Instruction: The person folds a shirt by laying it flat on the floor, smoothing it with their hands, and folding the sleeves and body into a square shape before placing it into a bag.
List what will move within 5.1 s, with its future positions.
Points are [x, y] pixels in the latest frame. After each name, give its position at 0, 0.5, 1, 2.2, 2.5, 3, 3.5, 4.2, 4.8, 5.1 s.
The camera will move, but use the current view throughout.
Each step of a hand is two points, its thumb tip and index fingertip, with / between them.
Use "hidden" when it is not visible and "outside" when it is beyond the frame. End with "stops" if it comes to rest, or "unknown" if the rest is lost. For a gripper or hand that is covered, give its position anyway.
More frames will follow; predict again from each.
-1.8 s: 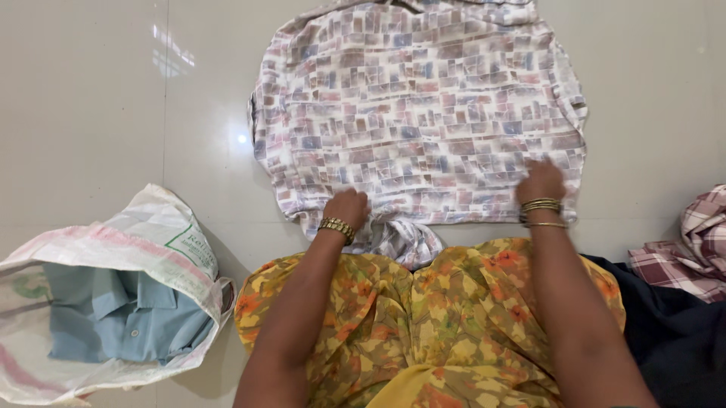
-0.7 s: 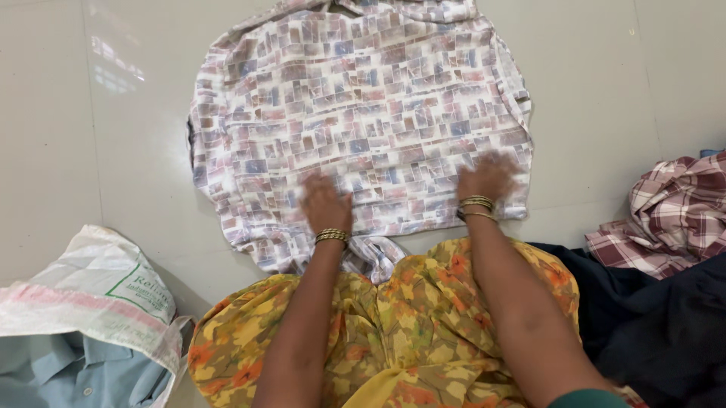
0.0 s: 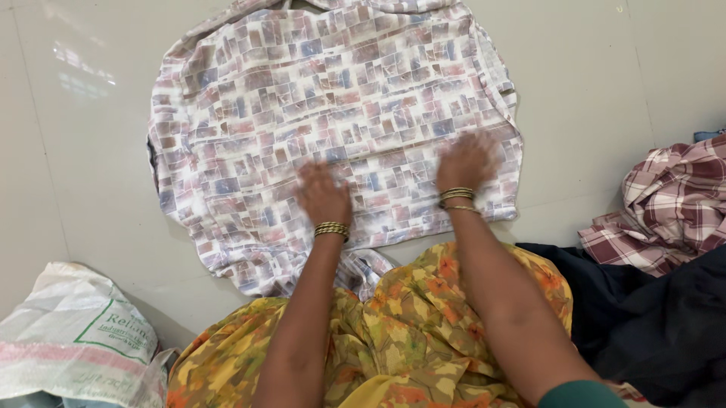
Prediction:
left hand: [351, 181]/[326, 161] [358, 185]/[333, 159] [392, 229]/[378, 198] [280, 236]/[248, 233] [269, 229]/[237, 228] [260, 206]/[227, 195] [278, 197]/[248, 188] [308, 195]/[279, 181] [350, 177]/[330, 152] [321, 186]/[292, 169]
right hand: [440, 147]/[464, 133] [469, 148]/[491, 125] [437, 187]/[443, 157] [333, 232]/[333, 205] [319, 228]/[318, 201] [295, 209]/[294, 179] [347, 188]/[351, 162] [411, 171]/[437, 151] [405, 160]/[419, 132] [479, 156]/[505, 142]

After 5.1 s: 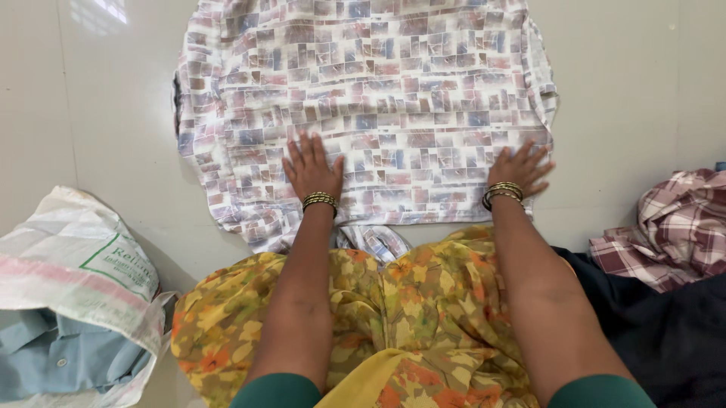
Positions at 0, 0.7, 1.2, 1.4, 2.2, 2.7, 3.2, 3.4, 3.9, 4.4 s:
white patterned shirt: [366, 100] [366, 100] [372, 135] [370, 122] [365, 124] [382, 134] [369, 116] [373, 119] [367, 122] [373, 107]
left hand: [342, 155]/[315, 134] [371, 234]/[350, 204] [371, 258]/[360, 232] [361, 245]/[357, 223] [317, 252]/[304, 233] [300, 260]/[266, 233] [271, 223]/[266, 221] [277, 238]/[272, 231] [252, 233]/[254, 222] [247, 158]/[250, 149]
right hand: [503, 149]/[531, 139] [472, 189]/[490, 171] [458, 237]/[460, 212] [457, 231]/[462, 218] [449, 228]/[457, 210] [483, 225]/[494, 217] [501, 198]/[499, 192] [510, 204]/[509, 201] [531, 181]/[530, 179] [531, 136]/[542, 130]

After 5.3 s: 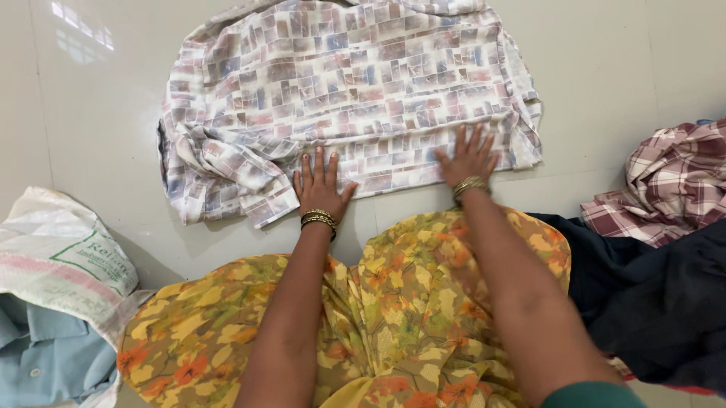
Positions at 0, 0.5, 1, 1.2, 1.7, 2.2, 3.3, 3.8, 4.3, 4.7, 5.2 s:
left hand: [354, 182]/[333, 152] [368, 198]/[357, 177] [359, 187]/[355, 182] [357, 186]/[354, 181] [365, 191]/[356, 189] [365, 192]/[357, 187] [320, 167]/[320, 144] [280, 150]/[280, 150] [362, 159]/[365, 147] [366, 173]/[347, 143] [398, 169]/[398, 144]
right hand: [437, 153]/[458, 131] [501, 165]/[524, 164] [532, 160]/[528, 158] [553, 156]/[547, 150] [573, 156]/[572, 151] [540, 154]/[549, 141] [472, 130]/[479, 120] [522, 118]/[523, 118] [406, 142]/[405, 136] [425, 153]/[447, 129] [408, 154]/[409, 128]

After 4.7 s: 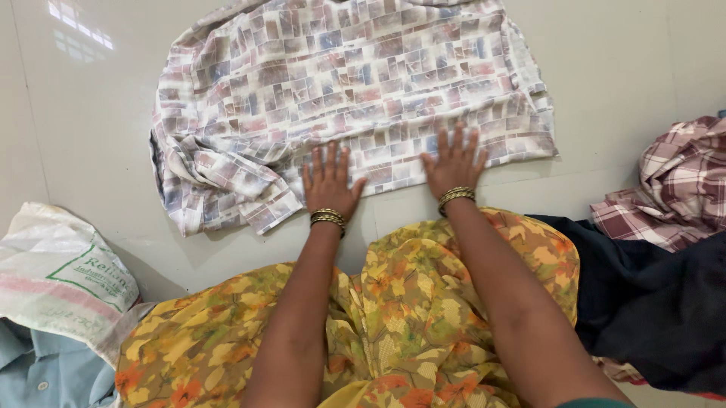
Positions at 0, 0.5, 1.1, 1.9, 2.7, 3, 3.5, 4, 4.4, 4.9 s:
white patterned shirt: [352, 104] [352, 104] [352, 104] [340, 102] [340, 89] [350, 97] [348, 86] [340, 117] [356, 98] [342, 123]
left hand: [363, 176]/[343, 146] [397, 170]/[396, 144] [341, 186]/[322, 157] [215, 187]/[213, 177] [269, 192]/[245, 168] [209, 163]/[199, 166] [132, 134]/[130, 125] [253, 161]/[238, 129] [334, 258]/[323, 234] [325, 237]/[315, 213]
right hand: [424, 153]/[447, 127] [406, 154]/[407, 127] [454, 126]/[482, 96] [377, 189]/[382, 154] [311, 190]/[314, 159] [318, 182]/[321, 154] [317, 199]/[314, 171] [344, 182]/[340, 164] [388, 165]/[383, 160] [357, 252]/[347, 235]

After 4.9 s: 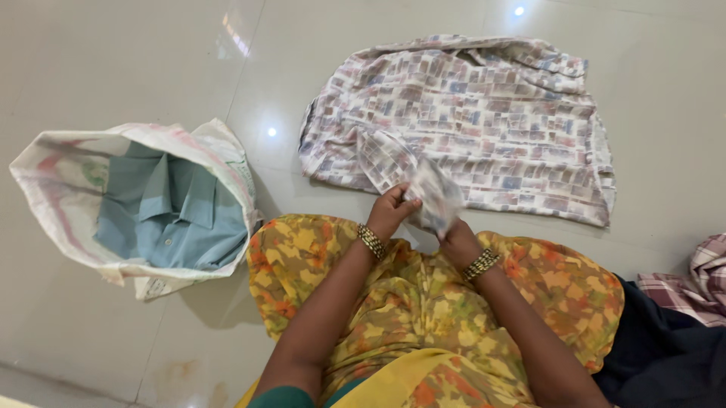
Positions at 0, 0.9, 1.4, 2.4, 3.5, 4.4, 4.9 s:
white patterned shirt: [459, 127] [452, 126] [438, 132] [446, 125] [465, 114] [469, 120] [469, 120]
left hand: [419, 202]/[414, 184] [401, 213]/[395, 209] [410, 192]/[408, 180] [324, 146]/[348, 141] [375, 146]/[362, 130] [441, 160]/[442, 138] [401, 152]/[386, 129]
right hand: [433, 228]/[428, 214] [519, 185]/[542, 154] [550, 67]/[542, 43] [579, 182]/[582, 187] [557, 187]/[567, 179] [445, 164]/[450, 146] [507, 162]/[527, 150]

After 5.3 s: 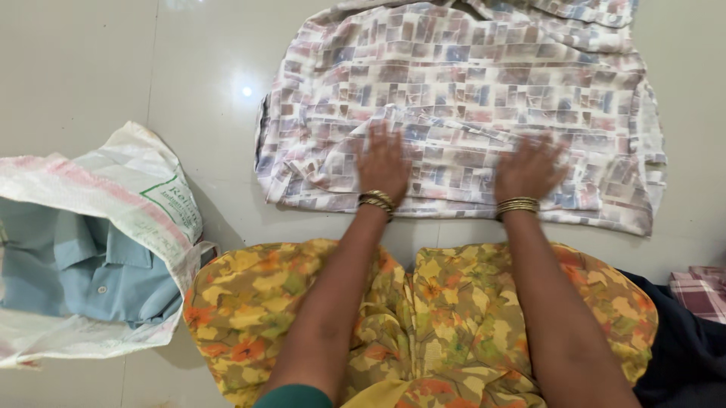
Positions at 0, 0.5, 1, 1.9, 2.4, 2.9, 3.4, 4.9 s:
white patterned shirt: [459, 113] [459, 113] [459, 113] [459, 113] [459, 113] [459, 113] [469, 118] [468, 126]
left hand: [411, 161]/[398, 132] [398, 154]/[378, 122] [429, 146]/[425, 118] [422, 176]/[413, 145] [388, 181]/[362, 152] [343, 164]/[333, 155] [312, 159]/[297, 156] [297, 175]/[286, 169]
right hand: [503, 154]/[521, 138] [457, 154]/[475, 130] [431, 152]/[436, 130] [443, 175]/[462, 149] [511, 183]/[548, 174] [465, 189]/[487, 161] stops

